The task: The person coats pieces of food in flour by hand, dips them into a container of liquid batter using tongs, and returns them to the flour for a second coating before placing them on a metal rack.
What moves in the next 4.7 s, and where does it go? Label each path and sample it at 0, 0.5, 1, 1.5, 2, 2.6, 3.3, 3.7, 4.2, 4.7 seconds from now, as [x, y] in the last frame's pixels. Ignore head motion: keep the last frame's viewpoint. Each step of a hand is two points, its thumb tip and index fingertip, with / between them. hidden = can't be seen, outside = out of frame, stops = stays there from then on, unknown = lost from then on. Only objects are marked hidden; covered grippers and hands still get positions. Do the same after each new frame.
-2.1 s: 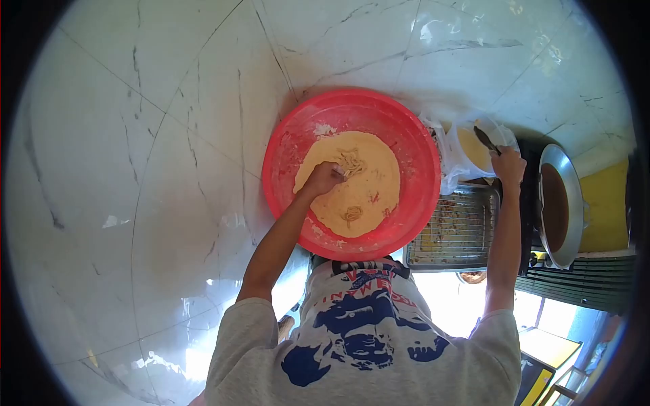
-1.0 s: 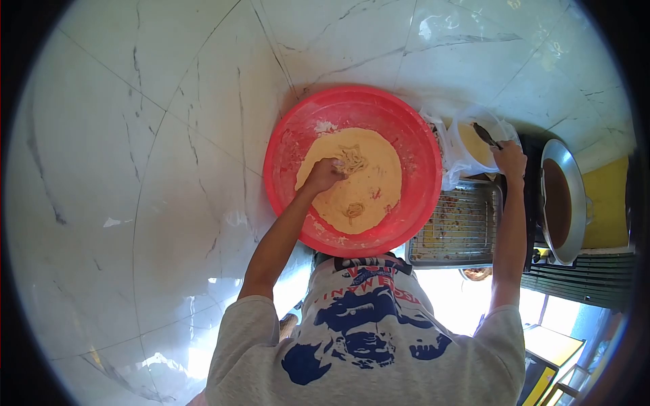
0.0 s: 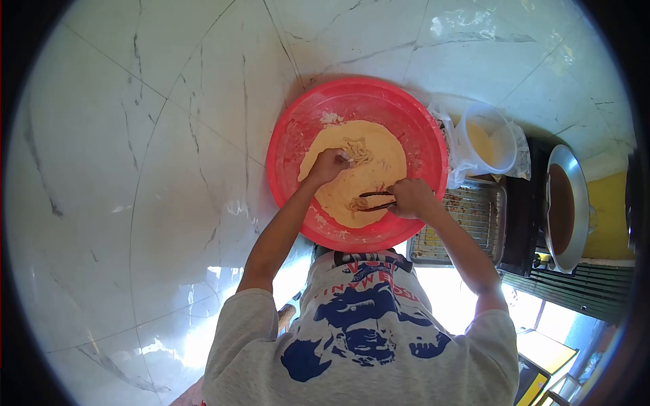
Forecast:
black tongs: [378, 201] [383, 177] [385, 191] [476, 120] [477, 145] [476, 147] [490, 136] [488, 132] [476, 148] [500, 122]
thin food strip: [346, 157] [349, 159] [366, 192] [470, 94] hidden hidden [481, 123] [477, 119] [484, 111] [492, 102]
thin food strip: hidden hidden hidden hidden hidden [348, 152] [335, 168] stops
left hand: [349, 164]/[347, 161] [355, 164]/[352, 162] [345, 155]/[345, 153] [350, 158]/[348, 159] [354, 163]/[352, 160] [348, 159]/[346, 155] [335, 172]/[334, 169] [337, 172]/[335, 167] stops
right hand: [396, 206]/[396, 197] [396, 188]/[399, 178] [398, 191]/[399, 185] [475, 135]/[482, 131] [487, 151]/[493, 148] [485, 150]/[490, 148] [498, 149]/[503, 149] [493, 145]/[500, 144] [482, 149]/[490, 146] [502, 135]/[509, 132]

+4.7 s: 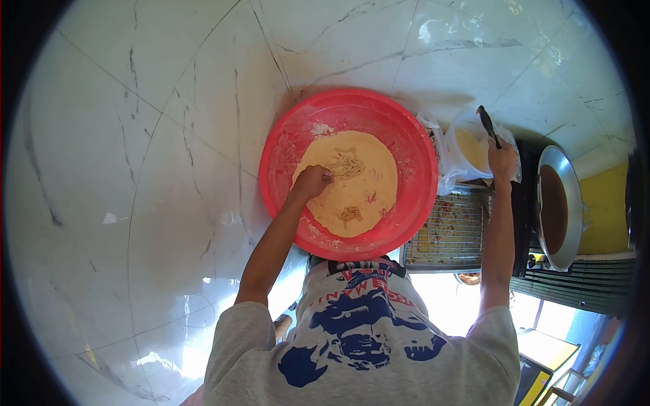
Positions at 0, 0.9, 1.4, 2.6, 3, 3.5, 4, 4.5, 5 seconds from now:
black tongs: [489, 127] [482, 133] [385, 186] [365, 183] [381, 171] [475, 134] [467, 156] [466, 153] [482, 133]
thin food strip: [480, 108] [470, 115] [364, 183] hidden hidden hidden hidden hidden hidden
thin food strip: [330, 176] [331, 177] [332, 177] [341, 173] [358, 163] [469, 111] stops
left hand: [330, 181]/[330, 176] [331, 182]/[331, 177] [333, 181]/[333, 176] [340, 172]/[341, 165] [333, 165]/[332, 156] [344, 173]/[341, 173] [341, 173]/[334, 167] [335, 161]/[334, 163] [331, 162]/[332, 165]
right hand: [490, 140]/[498, 136] [485, 146]/[493, 142] [400, 193]/[402, 189] [378, 192]/[381, 185] [394, 179]/[397, 172] [476, 148]/[483, 148] [477, 158]/[483, 155] [476, 156]/[482, 153] [488, 147]/[494, 145]

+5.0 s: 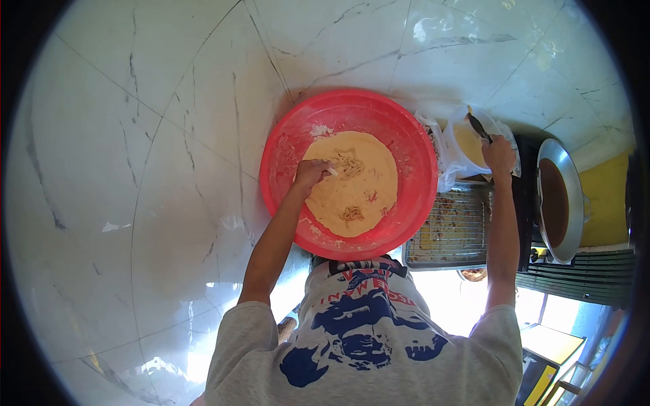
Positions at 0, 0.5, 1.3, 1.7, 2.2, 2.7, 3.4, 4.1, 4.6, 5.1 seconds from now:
black tongs: [479, 129] [475, 133] [466, 146] [478, 134] [478, 137] [480, 131] [368, 215] [379, 179] [383, 192] [457, 122]
thin food strip: [469, 111] [463, 118] [465, 119] [466, 120] [467, 123] [468, 114] [352, 216] hidden hidden hidden
thin food strip: [332, 171] [328, 171] [328, 173] [328, 171] [328, 170] [327, 171] [329, 170] [349, 171] [363, 191] [448, 96]
left hand: [330, 162]/[332, 165] [334, 173]/[330, 172] [330, 178]/[328, 173] [332, 174]/[326, 171] [332, 174]/[327, 170] [330, 174]/[326, 171] [332, 172]/[327, 169] [348, 172]/[349, 166] [340, 171]/[340, 162] [351, 177]/[348, 172]
right hand: [486, 142]/[492, 140] [484, 146]/[489, 144] [476, 152]/[482, 149] [484, 148]/[491, 146] [484, 148]/[492, 145] [484, 144]/[492, 141] [387, 218]/[390, 214] [391, 190]/[394, 179] [400, 196]/[398, 190] [461, 135]/[467, 128]

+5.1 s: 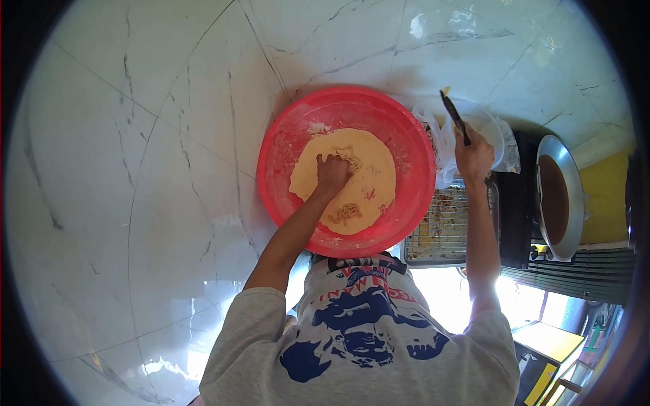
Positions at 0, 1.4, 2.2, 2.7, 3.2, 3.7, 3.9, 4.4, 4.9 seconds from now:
black tongs: [455, 118] [462, 137] [479, 127] [472, 133] [470, 151] [468, 152] [470, 153] [471, 135] [473, 128]
thin food strip: [445, 91] hidden [467, 112] [460, 122] hidden hidden hidden [460, 131] [460, 124]
left hand: [349, 174]/[346, 169] [332, 175]/[326, 161] [331, 176]/[327, 171] stops
right hand: [459, 131]/[465, 124] [472, 145]/[478, 142] [486, 138]/[492, 134] [480, 145]/[487, 142] [468, 156]/[476, 147] [473, 152]/[472, 144] [474, 155]/[477, 147] [483, 139]/[491, 140] [487, 135]/[491, 135]

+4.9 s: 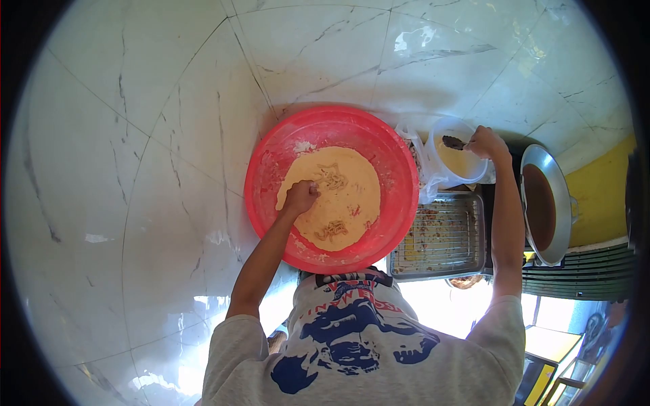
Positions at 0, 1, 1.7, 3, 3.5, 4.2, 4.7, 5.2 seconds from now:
black tongs: [456, 143] [455, 147] [444, 142] [348, 194] [370, 191] [458, 155] [451, 164] [463, 142]
thin food strip: [443, 139] [442, 142] [426, 133] hidden hidden hidden hidden hidden
thin food strip: [315, 188] [315, 188] [316, 188] [322, 185] [347, 186] [446, 143] [448, 136] [449, 129]
left hand: [318, 194]/[315, 191] [318, 193]/[315, 190] [318, 195]/[314, 189] [324, 182]/[323, 184] [310, 181]/[310, 178] [323, 182]/[324, 175] [315, 196]/[310, 186] [321, 196]/[318, 192]
right hand: [469, 149]/[474, 149] [469, 148]/[475, 148] [459, 156]/[460, 150] [360, 206]/[364, 196] [382, 197]/[385, 189] [467, 167]/[470, 161] [465, 167]/[467, 162] [471, 157]/[476, 149]

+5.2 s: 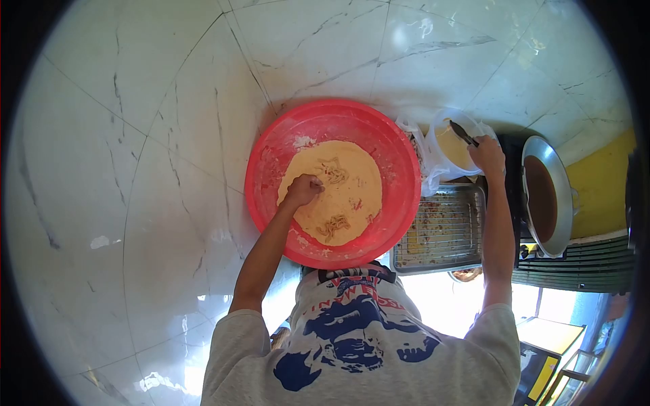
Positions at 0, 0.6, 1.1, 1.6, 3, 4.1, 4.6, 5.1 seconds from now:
black tongs: [464, 134] [453, 142] [458, 129] [461, 140] [361, 194] [448, 127] [451, 148] [449, 145]
thin food strip: [319, 185] [319, 185] [319, 183] [319, 182] [325, 180] [436, 101] hidden hidden
thin food strip: hidden hidden hidden hidden hidden hidden [321, 158] [311, 181]
left hand: [323, 190]/[320, 187] [322, 191]/[319, 186] [322, 188]/[318, 184] [324, 188]/[318, 185] [326, 181]/[321, 178] [314, 176]/[314, 176] [320, 168]/[317, 157] [312, 187]/[308, 176]
right hand: [472, 149]/[478, 141] [465, 149]/[469, 145] [467, 144]/[471, 140] [470, 153]/[474, 150] [381, 204]/[381, 199] [448, 144]/[455, 136] [463, 156]/[467, 152] [459, 154]/[463, 151]

